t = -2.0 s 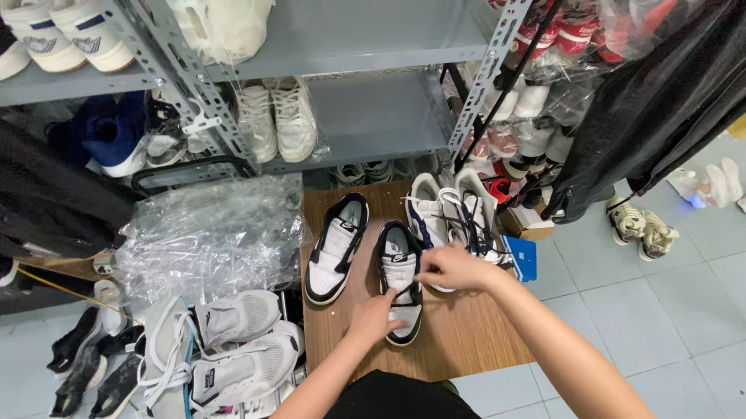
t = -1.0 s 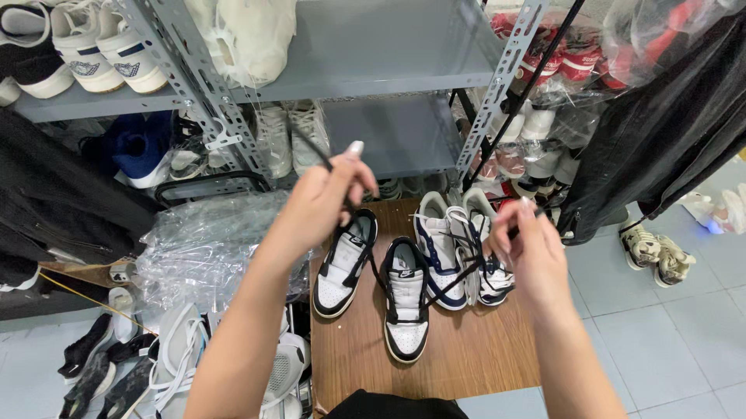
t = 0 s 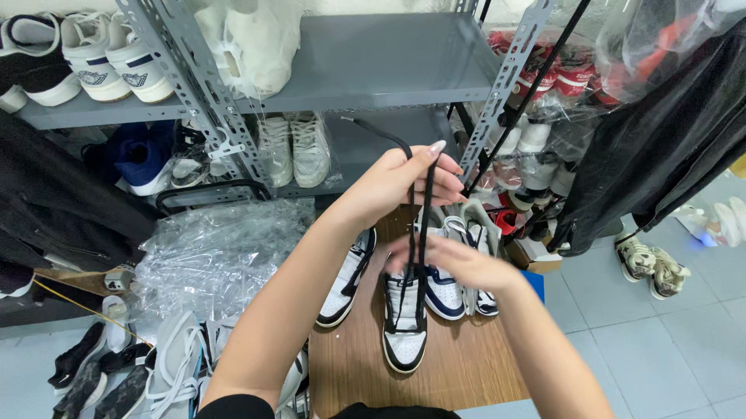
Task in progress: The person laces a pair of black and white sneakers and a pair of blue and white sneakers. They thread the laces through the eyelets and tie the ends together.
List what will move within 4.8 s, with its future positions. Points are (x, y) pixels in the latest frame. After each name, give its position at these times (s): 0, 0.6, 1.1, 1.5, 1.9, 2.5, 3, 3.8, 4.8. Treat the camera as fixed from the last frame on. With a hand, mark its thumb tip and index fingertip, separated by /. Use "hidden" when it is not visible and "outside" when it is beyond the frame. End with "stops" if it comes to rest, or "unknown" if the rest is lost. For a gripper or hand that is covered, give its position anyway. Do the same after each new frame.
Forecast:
black shoelace: (420, 221) (424, 257) (428, 254) (431, 250) (431, 251) (424, 242) (408, 286) (408, 299) (415, 307)
left hand: (431, 144)/(451, 173) (398, 218)/(404, 167) (418, 245)/(428, 219) (413, 214)/(427, 196) (415, 235)/(423, 223) (407, 256)/(405, 236) (403, 337)/(402, 323) (412, 329)/(411, 328) (402, 327)/(400, 328)
right hand: (436, 232)/(394, 246) (427, 204)/(419, 236) (430, 204)/(419, 233) (432, 219)/(413, 239) (436, 207)/(416, 227) (429, 186)/(409, 194) (427, 270)/(429, 270) (388, 346)/(424, 315) (388, 342)/(422, 313)

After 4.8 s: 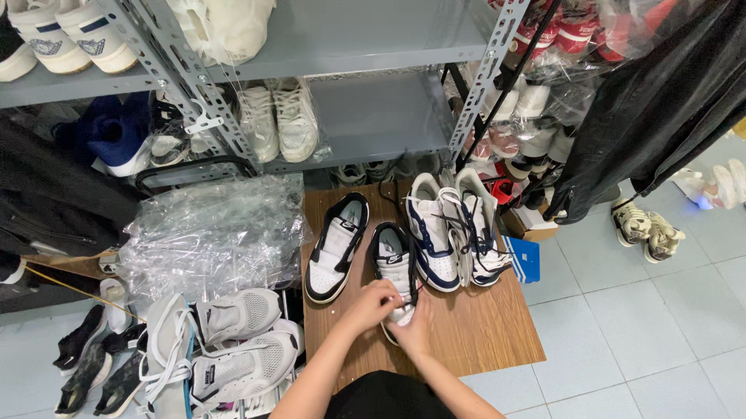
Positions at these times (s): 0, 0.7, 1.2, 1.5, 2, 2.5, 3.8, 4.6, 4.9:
left hand: (399, 302)/(398, 303) (418, 295)/(405, 293) (420, 298)/(414, 296) (420, 302)/(415, 301) (401, 297)/(395, 295) (401, 304)/(397, 291) (417, 303)/(404, 298) (415, 303)/(409, 303) (416, 306)/(409, 304)
right hand: (386, 316)/(419, 286) (389, 311)/(420, 286) (395, 309)/(416, 288) (397, 307)/(422, 285) (386, 315)/(423, 285) (387, 317)/(424, 285) (398, 306)/(421, 286) (402, 304)/(422, 286) (396, 309)/(422, 286)

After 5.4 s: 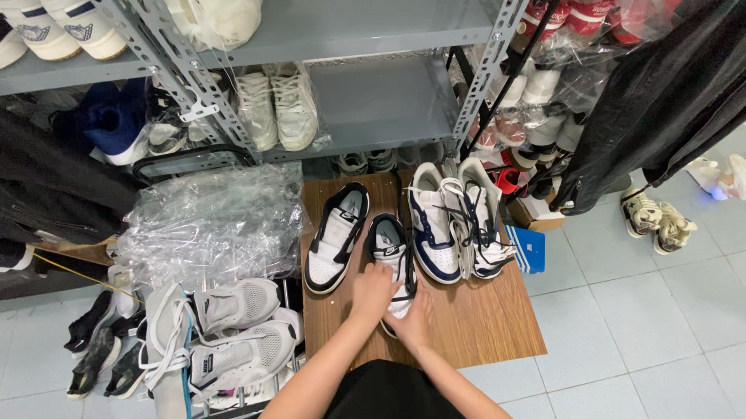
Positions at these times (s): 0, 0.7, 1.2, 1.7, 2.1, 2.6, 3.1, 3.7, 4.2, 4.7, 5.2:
black and white sneaker: (393, 274) (390, 274) (386, 277) (383, 281) (386, 285) (375, 304) stops
black shoelace: (407, 277) (404, 276) (388, 267) (388, 272) (386, 262) (407, 265) (411, 274) (411, 274) (402, 247) (390, 234) (392, 228)
left hand: (397, 283)/(388, 277) (392, 258)/(387, 257) (383, 265)/(383, 266) (381, 262)/(384, 264) (355, 234)/(368, 237) (343, 203)/(361, 208) (345, 188)/(361, 187) (358, 174)/(373, 176) (361, 168)/(377, 168) (393, 180)/(403, 170) (395, 179)/(405, 170)
right hand: (383, 310)/(419, 280) (376, 311)/(415, 280) (400, 293)/(406, 272) (399, 269)/(404, 244) (400, 256)/(400, 240) (422, 189)/(409, 198) (432, 186)/(417, 208) (432, 167)/(428, 193) (416, 168)/(401, 174) (409, 175)/(409, 167) (388, 194)/(377, 183)

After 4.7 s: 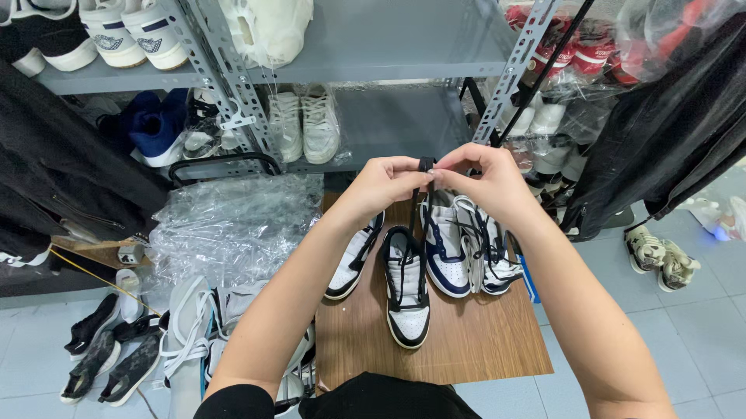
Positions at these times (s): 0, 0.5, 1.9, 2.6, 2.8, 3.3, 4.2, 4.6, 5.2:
black shoelace: (420, 227) (418, 225) (405, 277) (412, 280) stops
left hand: (425, 179)/(434, 172) (429, 177)/(436, 171) (403, 330)/(397, 301) (403, 328)/(399, 300) (403, 327)/(399, 298) (419, 284)/(414, 285) (410, 264)/(410, 268) (421, 275)/(419, 280) (415, 259)/(423, 269)
right hand: (441, 175)/(441, 169) (412, 198)/(402, 187) (403, 312)/(407, 305) (419, 307)/(418, 307) (419, 305)/(419, 307) (415, 318)/(433, 292) (403, 312)/(424, 291) (402, 316)/(419, 296) (394, 296)/(404, 290)

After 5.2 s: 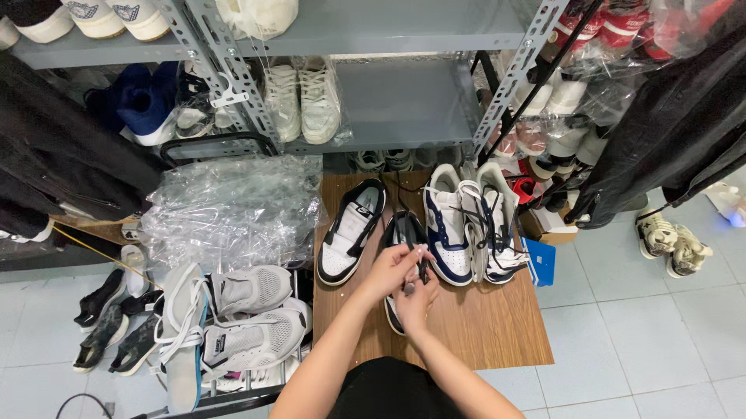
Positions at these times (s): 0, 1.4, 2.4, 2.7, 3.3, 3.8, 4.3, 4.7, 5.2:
black shoelace: (418, 265) (423, 291) (420, 302) (421, 300) (440, 287) (461, 291) (471, 288) (466, 289) (465, 290)
left hand: (418, 250)/(426, 260) (393, 287)/(386, 288) (409, 294)/(406, 286) (410, 291)/(407, 292) (393, 273)/(389, 263) (403, 293)/(399, 297) (411, 302)/(411, 301) (403, 299)/(406, 301) (386, 294)/(388, 296)
right hand: (396, 284)/(407, 278) (425, 295)/(429, 296) (417, 310)/(423, 305) (420, 305)/(422, 302) (464, 280)/(460, 288) (568, 278)/(551, 295) (608, 266)/(598, 297) (550, 275)/(543, 294) (626, 274)/(616, 292)

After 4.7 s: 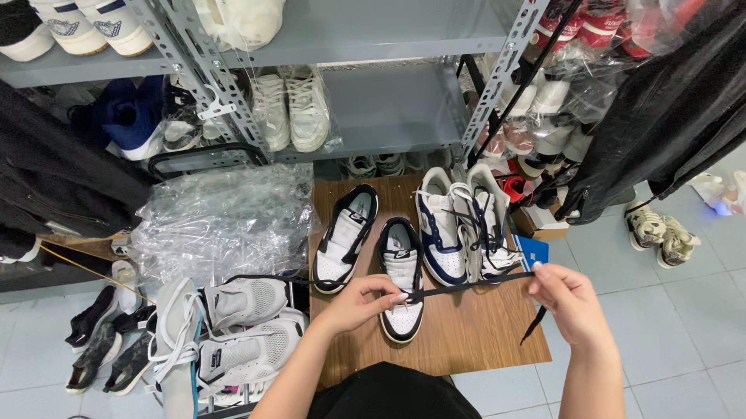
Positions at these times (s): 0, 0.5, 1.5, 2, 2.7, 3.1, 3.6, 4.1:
black shoelace: (460, 287) (458, 289) (442, 278) (383, 301) (362, 313) (360, 312) (391, 298) (354, 301)
left hand: (398, 300)/(401, 301) (381, 296)/(384, 298) (401, 301)/(402, 308) (334, 306)/(336, 321) (296, 335)/(295, 343) (294, 337)/(292, 340) (381, 297)/(383, 287) (407, 290)/(408, 287)
right hand: (542, 270)/(536, 288) (614, 265)/(605, 283) (497, 258)/(497, 242) (448, 290)/(452, 283) (431, 298)/(435, 295) (433, 293)/(436, 295) (422, 287)/(430, 288) (418, 287)/(424, 288)

